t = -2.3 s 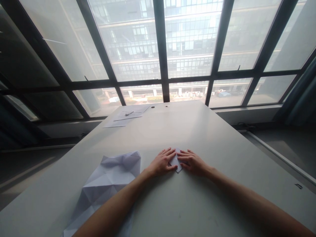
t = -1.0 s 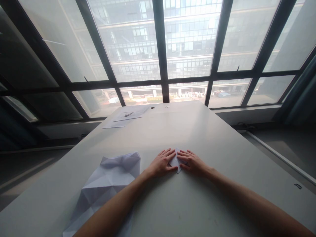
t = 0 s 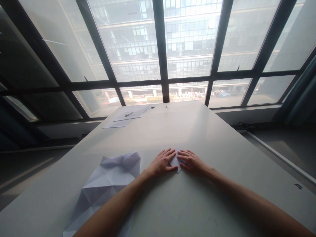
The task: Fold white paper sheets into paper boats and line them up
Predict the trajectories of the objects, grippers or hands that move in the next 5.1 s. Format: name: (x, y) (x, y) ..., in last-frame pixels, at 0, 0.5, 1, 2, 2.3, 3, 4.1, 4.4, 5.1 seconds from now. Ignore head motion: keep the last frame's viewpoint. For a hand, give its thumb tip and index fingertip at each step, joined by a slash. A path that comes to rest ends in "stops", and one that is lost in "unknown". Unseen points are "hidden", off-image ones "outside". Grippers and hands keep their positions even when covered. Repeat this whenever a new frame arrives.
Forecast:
left hand: (177, 169)/(178, 152) (177, 169)/(178, 152) (177, 169)/(179, 154) (172, 161)/(176, 159) (173, 158)/(176, 158) (171, 156)/(173, 151) (173, 159)/(177, 156) stops
right hand: (181, 165)/(175, 157) (181, 164)/(175, 159) (181, 165)/(175, 157) (186, 160)/(181, 162) (182, 159)/(183, 162) (186, 155)/(183, 155) (185, 157)/(182, 158) (185, 157)/(182, 157) (183, 161)/(178, 161)

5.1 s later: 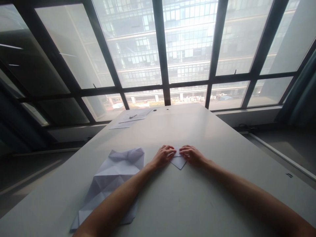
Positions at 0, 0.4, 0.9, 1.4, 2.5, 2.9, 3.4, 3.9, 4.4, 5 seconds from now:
left hand: (174, 154)/(177, 152) (178, 163)/(182, 151) (178, 164)/(181, 149) (179, 163)/(179, 148) (179, 162)/(178, 147) (179, 162)/(178, 148) (179, 162)/(178, 148) (178, 160)/(179, 149) (175, 155)/(176, 154) (173, 153)/(174, 151)
right hand: (183, 155)/(178, 155) (182, 154)/(177, 151) (180, 160)/(175, 147) (179, 160)/(177, 148) (178, 159)/(177, 146) (179, 158)/(180, 147) (179, 160)/(175, 149) (182, 158)/(178, 149) (182, 157)/(178, 150) (183, 155)/(180, 153)

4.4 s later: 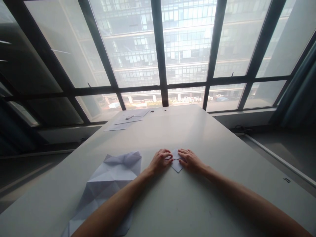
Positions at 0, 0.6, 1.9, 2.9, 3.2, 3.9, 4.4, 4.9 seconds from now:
small folded white paper (paper boat): (176, 160) (177, 161) (177, 150) (177, 156) (175, 157) (176, 156) (176, 156) (176, 152)
right hand: (180, 161)/(176, 154) (181, 159)/(178, 156) (184, 152)/(183, 155) (183, 155)/(178, 154) (180, 161)/(174, 160) (181, 160)/(174, 155) (180, 160)/(177, 163) (181, 159)/(176, 159)

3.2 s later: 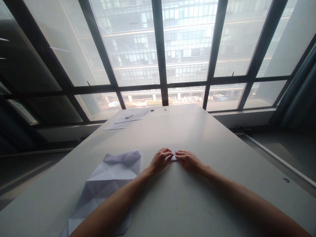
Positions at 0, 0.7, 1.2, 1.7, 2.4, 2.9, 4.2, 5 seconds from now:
small folded white paper (paper boat): (175, 157) (175, 156) (175, 155) (175, 151) stops
left hand: (172, 157)/(174, 158) (173, 159)/(175, 160) (174, 160)/(177, 156) (172, 159)/(176, 153) (174, 161)/(175, 150) stops
right hand: (180, 160)/(173, 160) (181, 159)/(174, 154) (179, 159)/(177, 162) (180, 158)/(175, 158) (179, 158)/(176, 151) stops

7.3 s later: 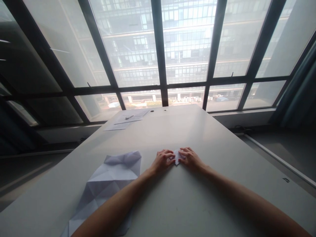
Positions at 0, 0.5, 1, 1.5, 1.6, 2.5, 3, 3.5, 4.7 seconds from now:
small folded white paper (paper boat): (176, 157) (176, 157) (176, 157) (177, 158) (177, 158) (176, 157) (176, 162) (177, 161) (172, 148)
left hand: (175, 160)/(176, 157) (175, 162)/(176, 158) (176, 161)/(176, 160) (176, 165)/(177, 160) (177, 165)/(178, 159) (176, 158)/(176, 154) (175, 156)/(175, 159) (175, 155)/(175, 159) (165, 149)/(165, 144)
right hand: (179, 160)/(177, 153) (180, 160)/(177, 155) (180, 160)/(177, 154) (179, 162)/(176, 156) (179, 163)/(176, 155) (178, 158)/(177, 148) (177, 158)/(179, 160) (178, 156)/(182, 159) (184, 147)/(186, 148)

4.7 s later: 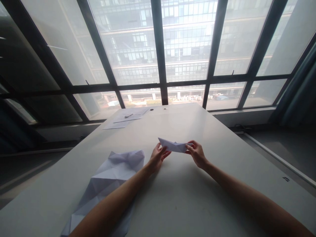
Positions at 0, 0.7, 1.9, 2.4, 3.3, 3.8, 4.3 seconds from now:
small folded white paper (paper boat): (173, 146) (176, 158) (175, 158) (176, 157) (175, 156) (176, 157) (177, 153)
left hand: (166, 147)/(166, 142) (175, 155)/(176, 156) (175, 155)/(175, 157) (175, 156)/(176, 157) (170, 148)/(172, 155) (171, 148)/(173, 152) (175, 151)/(174, 152)
right hand: (185, 145)/(187, 146) (176, 161)/(179, 165) (176, 166)/(182, 168) (176, 165)/(180, 168) (176, 164)/(180, 167) (177, 160)/(179, 164) (179, 150)/(176, 157)

